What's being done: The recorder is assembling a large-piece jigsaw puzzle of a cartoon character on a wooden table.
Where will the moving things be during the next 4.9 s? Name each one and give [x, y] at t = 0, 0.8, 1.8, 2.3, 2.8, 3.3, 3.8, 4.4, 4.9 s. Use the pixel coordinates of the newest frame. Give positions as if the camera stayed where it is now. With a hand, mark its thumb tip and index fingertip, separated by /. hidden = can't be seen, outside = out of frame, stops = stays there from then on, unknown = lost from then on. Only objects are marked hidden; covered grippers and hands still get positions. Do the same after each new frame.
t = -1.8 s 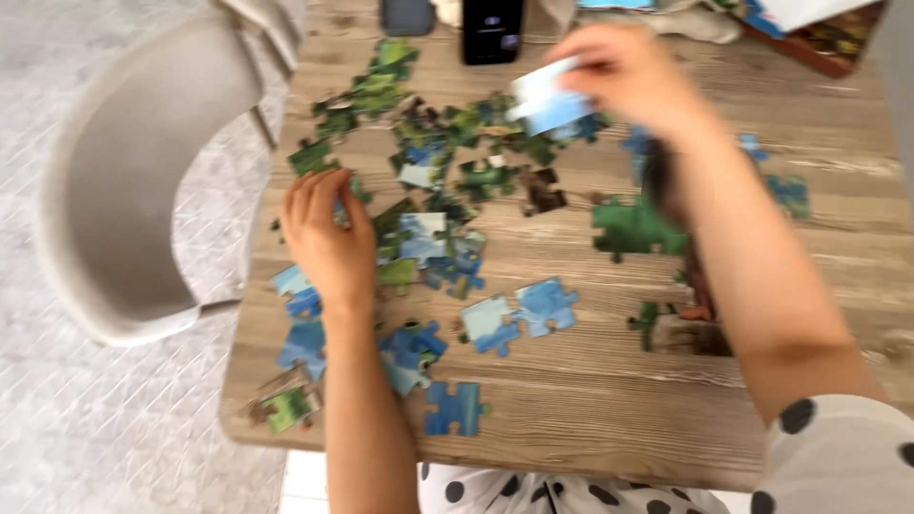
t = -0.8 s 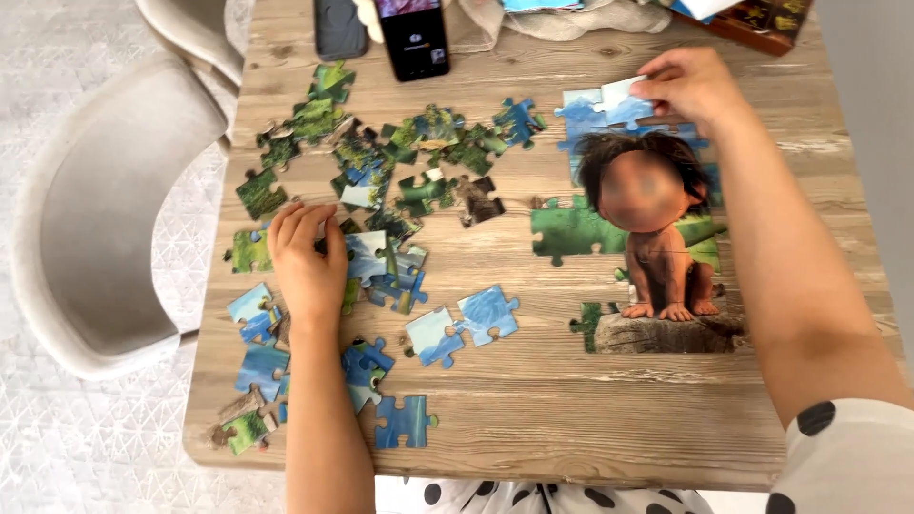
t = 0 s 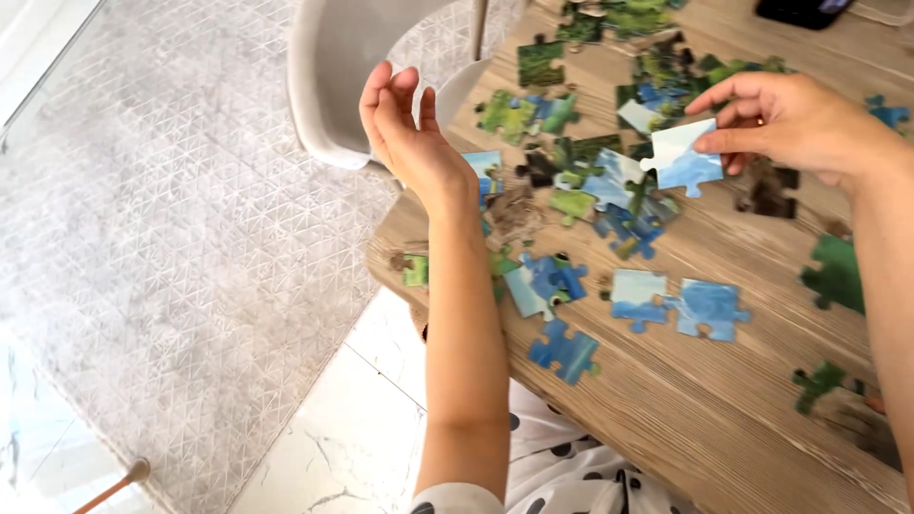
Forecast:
white and blue mountain puzzle piece: [684, 156] [761, 164] outside outside hidden hidden hidden hidden outside
pale sky edge puzzle piece: [638, 298] [638, 298] [638, 298] [638, 298] [638, 298] [657, 281] [670, 276] [685, 269] [724, 263]
light blue puzzle piece: [708, 308] [708, 308] [708, 308] [708, 308] [708, 308] [719, 299] [722, 296] [734, 291] [766, 294]
left hand: [383, 95]/[385, 69] [624, 207]/[605, 152] [727, 201]/[745, 183] [704, 178]/[710, 166] [726, 211]/[716, 197] [634, 298]/[652, 243] [649, 289]/[666, 243] [687, 262]/[700, 247] [747, 285]/[754, 260]
right hand: [706, 144]/[691, 119] [781, 156]/[781, 120] outside outside outside [706, 329]/[737, 273] [719, 295]/[721, 272] [734, 283]/[732, 266] [780, 286]/[777, 264]

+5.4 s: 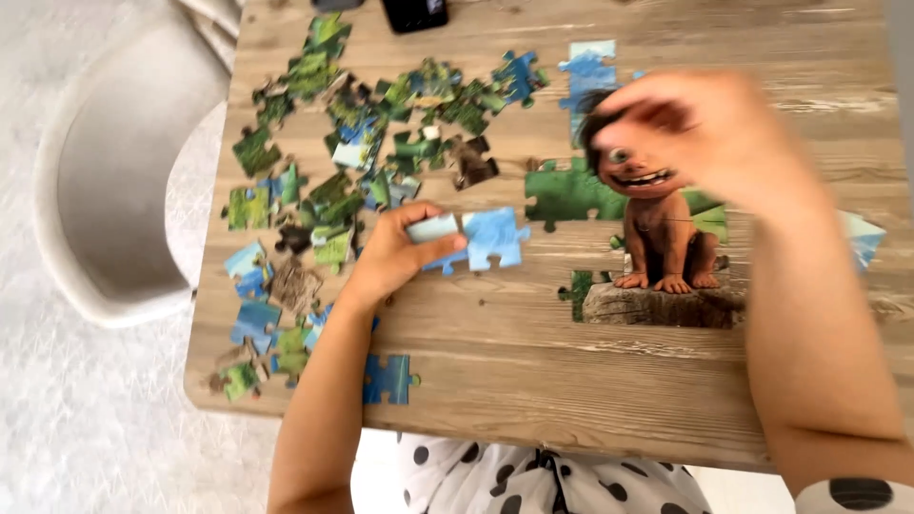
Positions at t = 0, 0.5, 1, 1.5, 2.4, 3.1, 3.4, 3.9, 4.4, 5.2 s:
pale sky edge puzzle piece: [437, 240] [448, 234] [447, 210] [481, 133] [457, 106] [553, 59] [556, 57] [558, 61] [544, 57] [544, 57]
light blue puzzle piece: [493, 238] [499, 224] [520, 208] [497, 275] stops
left hand: [463, 245]/[455, 231] [457, 215]/[458, 214] [434, 197]/[433, 180] [466, 122]/[463, 109] [450, 67]/[445, 79] [550, 25]/[534, 34] [564, 50]/[554, 28] [565, 78]/[566, 49] [448, 42]/[452, 3] [257, 250]/[272, 227]
right hand: [602, 147]/[597, 121] [510, 224]/[502, 193] [528, 203]/[527, 190] [565, 169]/[582, 139] [568, 135]/[601, 64] stops

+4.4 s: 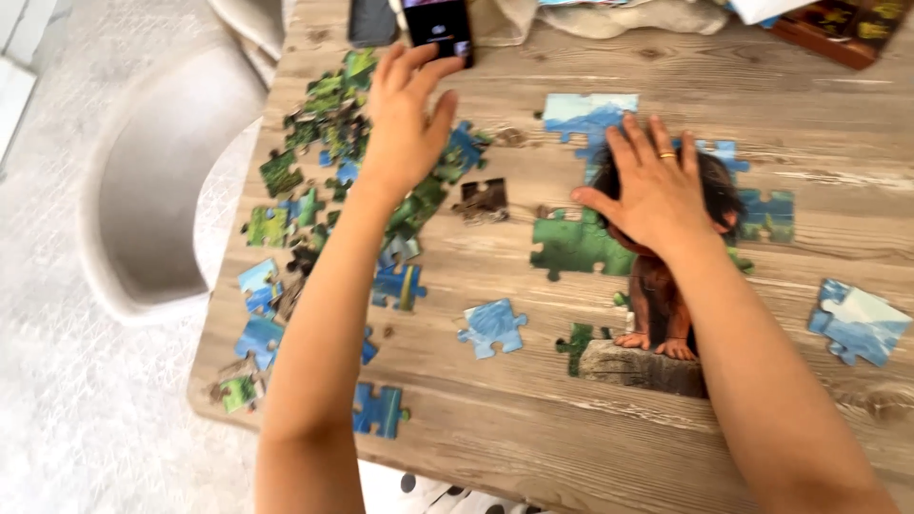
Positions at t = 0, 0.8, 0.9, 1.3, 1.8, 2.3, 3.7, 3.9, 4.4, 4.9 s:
sky puzzle piece with small dinosaur: [260, 286] [260, 286] [260, 286] [260, 286] [260, 286] [260, 286] [423, 123] [513, 111] [515, 117] [494, 117]
pale blue puzzle piece with dinosaur eye: [319, 362] [319, 362] [319, 362] [319, 362] [347, 349] hidden [361, 309] stops
left hand: [451, 99]/[455, 64] [254, 282]/[268, 263] [243, 281]/[255, 266] [310, 339]/[280, 313] [342, 380]/[314, 351] [391, 356]/[337, 310] [423, 116]/[417, 91] [505, 90]/[513, 74] [506, 104]/[521, 79] [540, 140]/[545, 84]

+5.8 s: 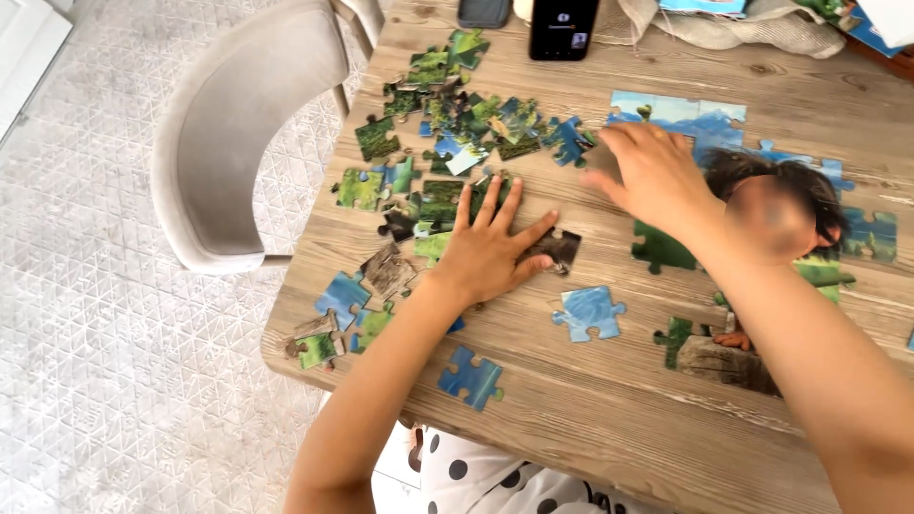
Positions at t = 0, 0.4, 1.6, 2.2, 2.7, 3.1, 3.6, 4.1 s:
left hand: [550, 259]/[556, 210] [500, 229]/[481, 178] [413, 182]/[390, 135] [392, 201]/[386, 157] [413, 199]/[404, 165] [414, 195]/[398, 165] [418, 184]/[380, 152] [420, 191]/[389, 154]
right hand: [581, 182]/[603, 128] [563, 164]/[600, 125] [590, 291]/[594, 249] [446, 188]/[453, 136] [430, 209]/[446, 143] [452, 227]/[470, 161] [415, 150]/[432, 99] [428, 157]/[456, 100]

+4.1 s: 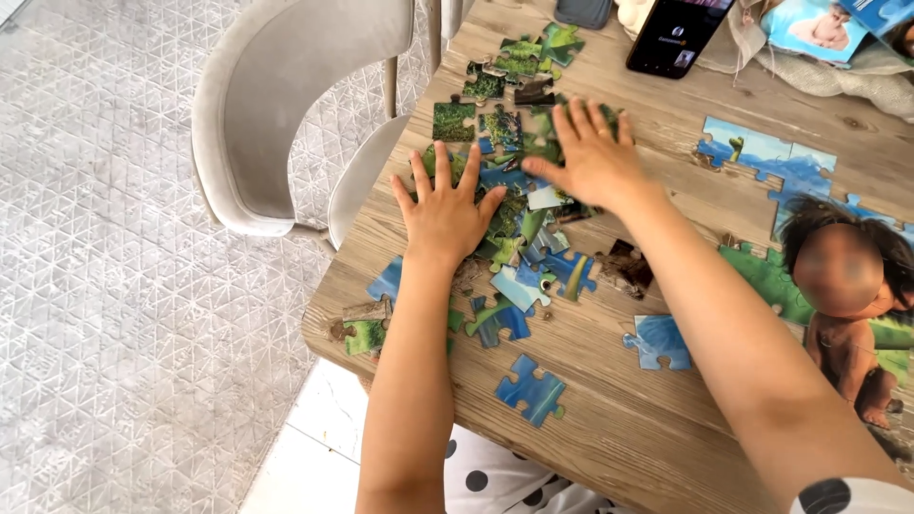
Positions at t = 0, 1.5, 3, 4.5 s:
dark green foliage puzzle piece: hidden [604, 150] [620, 160] [620, 160]
bright green leafy puzzle piece: [560, 44] [560, 44] [554, 52] [580, 61]
right hand: [520, 156]/[553, 100] [604, 153]/[615, 128] [563, 75]/[570, 32] [549, 175]/[548, 124]

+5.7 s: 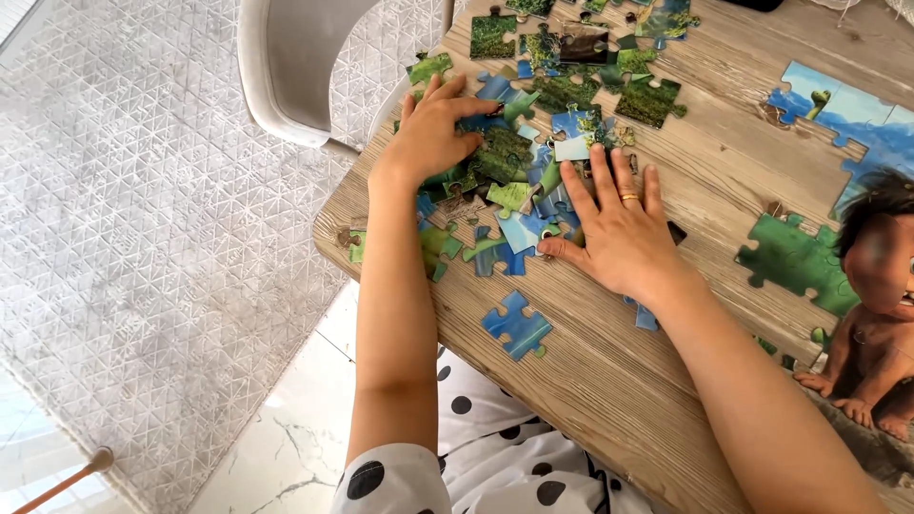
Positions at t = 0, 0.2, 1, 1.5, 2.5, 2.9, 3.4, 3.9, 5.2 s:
green and blue puzzle piece: [506, 97] [502, 97] [530, 82] [615, 106] outside outside outside outside outside
left hand: [476, 145]/[495, 105] [483, 124]/[484, 74] [510, 66]/[502, 62] [575, 128]/[560, 102] [624, 223]/[641, 172] [626, 224]/[639, 178] stops
right hand: [537, 247]/[566, 163] [538, 249]/[566, 164] [534, 253]/[564, 168] [595, 185]/[612, 147] outside outside outside outside outside

